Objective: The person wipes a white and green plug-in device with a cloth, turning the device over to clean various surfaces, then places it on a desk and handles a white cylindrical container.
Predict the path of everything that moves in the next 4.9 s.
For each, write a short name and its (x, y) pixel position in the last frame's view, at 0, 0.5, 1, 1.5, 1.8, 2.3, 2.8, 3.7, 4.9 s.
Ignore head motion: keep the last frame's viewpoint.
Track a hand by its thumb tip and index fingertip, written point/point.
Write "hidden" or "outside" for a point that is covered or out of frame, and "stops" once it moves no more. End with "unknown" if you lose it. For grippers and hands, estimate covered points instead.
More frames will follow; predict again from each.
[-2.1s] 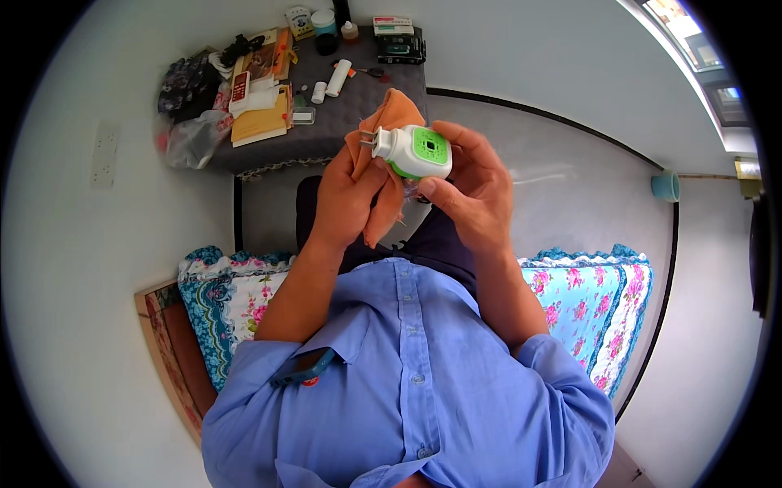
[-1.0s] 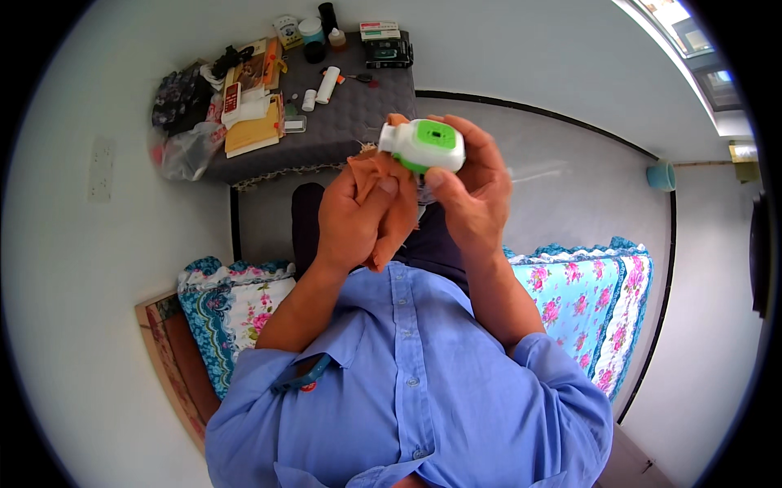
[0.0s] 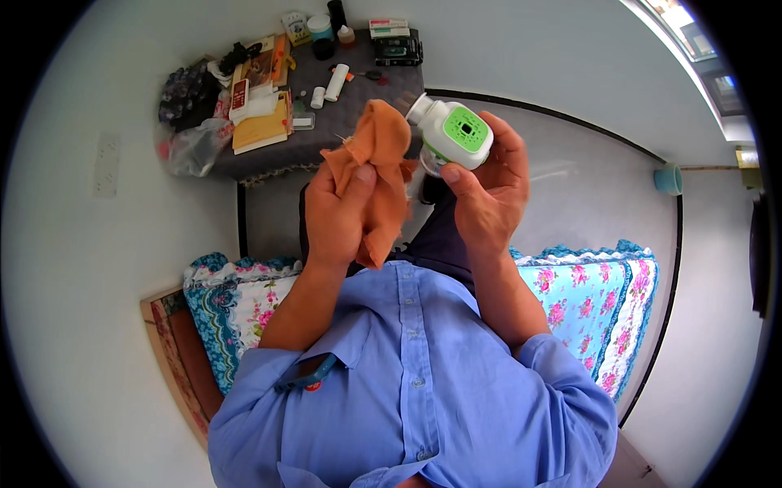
white and green plug-in device: (456, 133) (449, 133) (448, 144) (446, 155) (425, 150) (419, 153) (431, 144) (420, 129) (452, 127)
orange cloth: (379, 168) (399, 173) (408, 153) (389, 162) (370, 145) (370, 146) (372, 131) (365, 134) (405, 156)
left hand: (363, 160)/(369, 145) (399, 181)/(384, 152) (408, 178)/(398, 136) (395, 172)/(381, 142) (377, 160)/(367, 132) (367, 159)/(362, 132) (375, 145)/(365, 117) (373, 152)/(361, 116) (416, 166)/(411, 157)
right hand: (437, 168)/(476, 112) (419, 163)/(469, 114) (414, 180)/(432, 130) (420, 181)/(463, 128) (424, 186)/(456, 128) (407, 192)/(433, 120) (434, 181)/(447, 107) (433, 151)/(453, 88) (429, 144)/(470, 101)

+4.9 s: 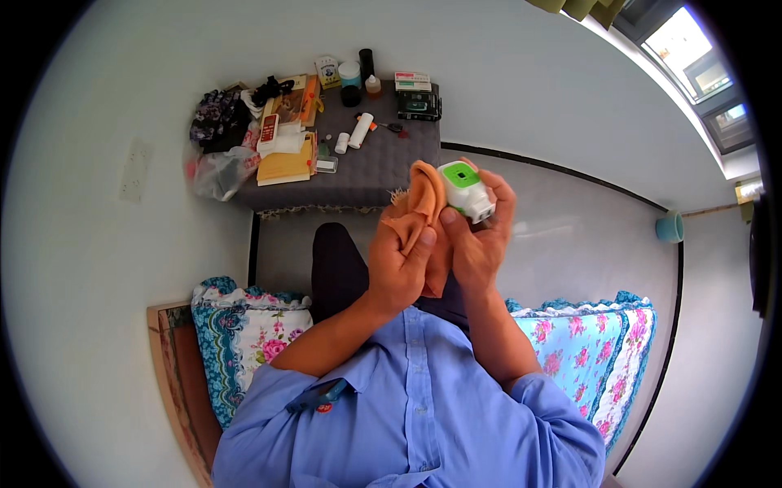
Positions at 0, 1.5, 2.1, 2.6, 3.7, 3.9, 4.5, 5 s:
white and green plug-in device: (464, 190) (452, 197) (455, 193) (448, 196) (414, 244) (418, 236) (431, 234) (437, 211)
orange cloth: (422, 213) (413, 204) (419, 228) (406, 225) (395, 205) (395, 207) (404, 252) (408, 252)
left hand: (430, 224)/(427, 215) (415, 204)/(411, 183) (411, 214)/(419, 191) (392, 205)/(403, 183) (367, 208)/(389, 196) (369, 212)/(400, 205) (395, 219)/(419, 205) (397, 216)/(421, 203)
right hand: (444, 204)/(481, 168) (449, 218)/(469, 171) (447, 220)/(491, 166) (428, 224)/(468, 180) (423, 263)/(416, 212) (420, 258)/(421, 205) (439, 263)/(430, 210) (426, 237)/(440, 177)

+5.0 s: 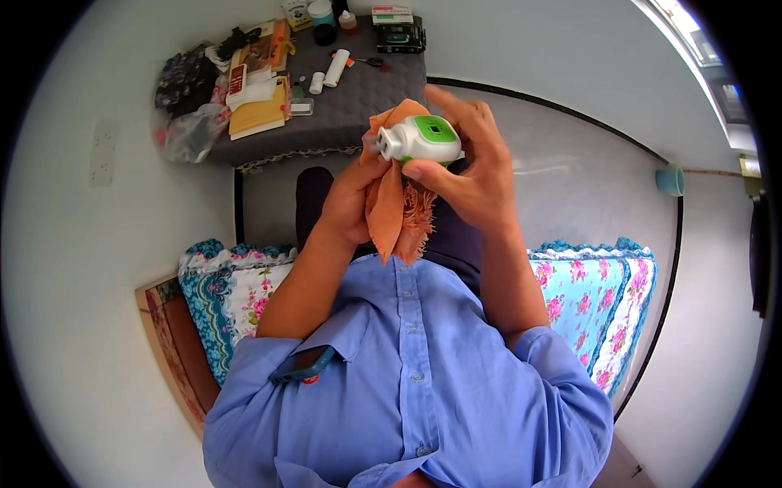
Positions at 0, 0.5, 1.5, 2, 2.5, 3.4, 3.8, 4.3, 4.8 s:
white and green plug-in device: (423, 139) (418, 133) (428, 129) (420, 126) (413, 133) (424, 138) (428, 137) (428, 113) (450, 108)
orange cloth: (392, 189) (386, 180) (388, 154) (378, 146) (366, 135) (375, 133) (379, 150) (390, 137) (424, 141)
left hand: (376, 149)/(405, 134) (381, 151)/(399, 120) (373, 145)/(389, 123) (362, 146)/(373, 125) (400, 168)/(376, 117) (388, 160)/(374, 118) (392, 170)/(379, 125) (405, 165)/(380, 113) (436, 179)/(419, 120)
right hand: (411, 171)/(424, 100) (390, 161)/(439, 109) (395, 164)/(450, 113) (415, 157)/(440, 103) (409, 165)/(436, 105) (420, 169)/(430, 103) (411, 169)/(425, 105) (419, 148)/(441, 95) (421, 155)/(464, 107)

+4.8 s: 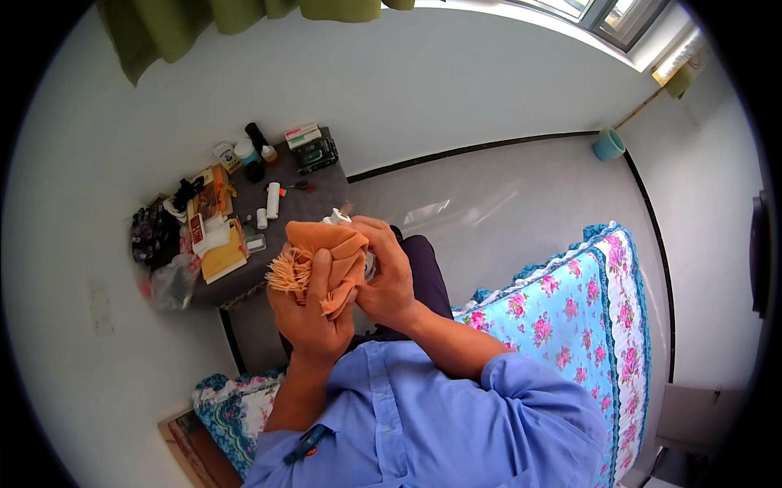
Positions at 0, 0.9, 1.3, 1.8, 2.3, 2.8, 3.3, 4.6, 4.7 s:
white and green plug-in device: (341, 224) (332, 253) (325, 252) (331, 257) (349, 263) (365, 243) (328, 271) (348, 254) (347, 258)
orange cloth: (328, 260) (299, 257) (299, 268) (308, 283) (316, 282) (306, 266) (305, 274) (334, 298) (334, 298)
left hand: (349, 283)/(317, 247) (319, 268)/(300, 245) (328, 277)/(285, 246) (337, 295)/(292, 258) (333, 294)/(310, 258) (295, 270)/(288, 247) (283, 274)/(298, 245) (319, 268)/(326, 251) (318, 267)/(324, 250)
right hand: (336, 267)/(348, 220) (335, 275)/(326, 236) (342, 286)/(326, 232) (350, 270)/(328, 230) (341, 281)/(329, 240) (364, 276)/(369, 211) (333, 296)/(333, 238) (374, 250)/(347, 225) (373, 251)/(345, 229)

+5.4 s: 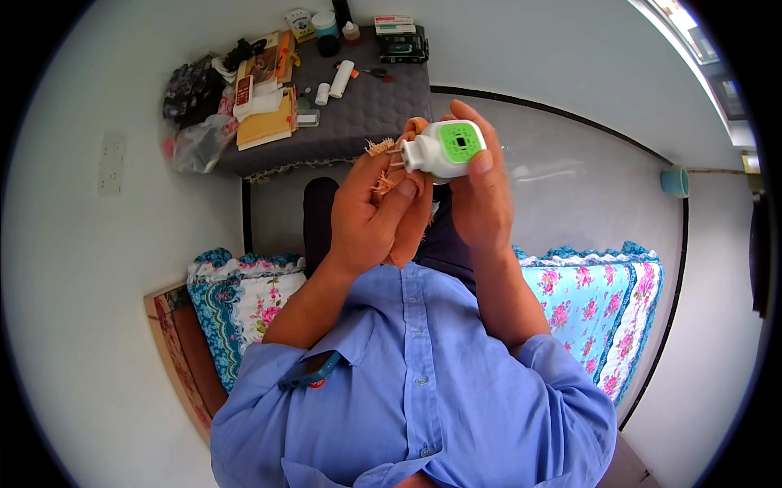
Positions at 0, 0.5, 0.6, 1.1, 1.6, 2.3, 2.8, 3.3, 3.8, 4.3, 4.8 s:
white and green plug-in device: (448, 148) (437, 163) (436, 165) (431, 180) (417, 176) (412, 149) (430, 142) (423, 175) (431, 171) (420, 166) (415, 115)
orange cloth: (407, 195) (397, 183) (396, 181) (392, 166) (382, 165) (374, 157) (377, 156) (379, 151) (386, 166) (379, 158) (412, 156)
left hand: (404, 177)/(405, 151) (399, 174)/(402, 145) (391, 172)/(395, 142) (377, 172)/(380, 138) (364, 147)/(382, 132) (357, 147)/(370, 127) (366, 151)/(372, 120) (359, 149)/(371, 118) (379, 169)/(385, 135) (373, 165)/(375, 131) (417, 187)/(410, 136)
right hand: (486, 146)/(457, 104) (486, 144)/(447, 137) (484, 145)/(443, 141) (474, 143)/(435, 146) (448, 174)/(418, 142) (409, 182)/(439, 113) (417, 188)/(454, 110) (400, 213)/(419, 139) (444, 204)/(427, 138) (418, 208)/(433, 133) (418, 187)/(430, 137)

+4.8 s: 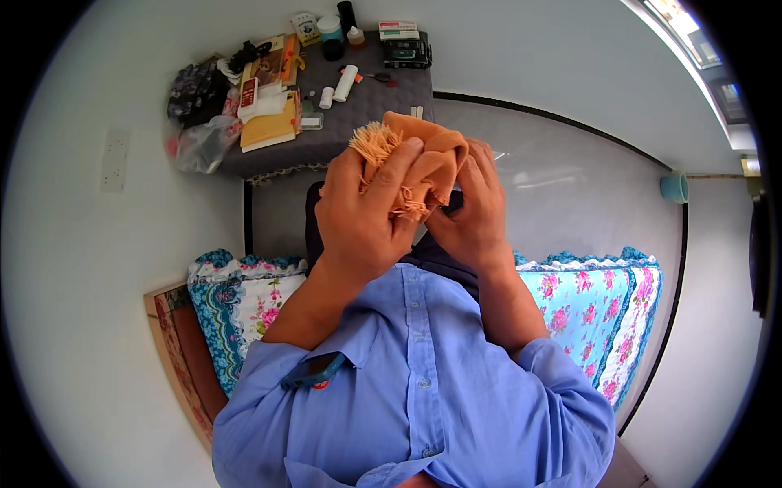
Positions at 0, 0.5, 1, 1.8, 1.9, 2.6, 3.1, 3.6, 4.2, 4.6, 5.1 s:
white and green plug-in device: (418, 118) (410, 161) (408, 173) (431, 168) (436, 168) (447, 151) (474, 140) (421, 176) (458, 165) (457, 162) (428, 172)
orange cloth: (415, 159) (369, 152) (368, 149) (388, 174) (391, 173) (400, 165) (416, 180) (386, 175) (409, 175) (413, 170) (391, 180)
left hand: (420, 189)/(413, 138) (356, 154)/(366, 126) (358, 149)/(364, 123) (370, 158)/(387, 132) (372, 157)/(392, 132) (397, 171)/(396, 139) (419, 186)/(409, 149) (387, 155)/(393, 124) (415, 180)/(409, 142) (419, 188)/(418, 142) (405, 183)/(407, 136)
right hand: (421, 189)/(433, 140) (410, 198)/(443, 127) (408, 208)/(431, 143) (438, 198)/(449, 126) (441, 197)/(455, 124) (438, 174)/(473, 126) (457, 163)/(501, 117) (427, 198)/(438, 134) (472, 189)/(462, 120) (483, 194)/(475, 132) (459, 199)/(435, 125)

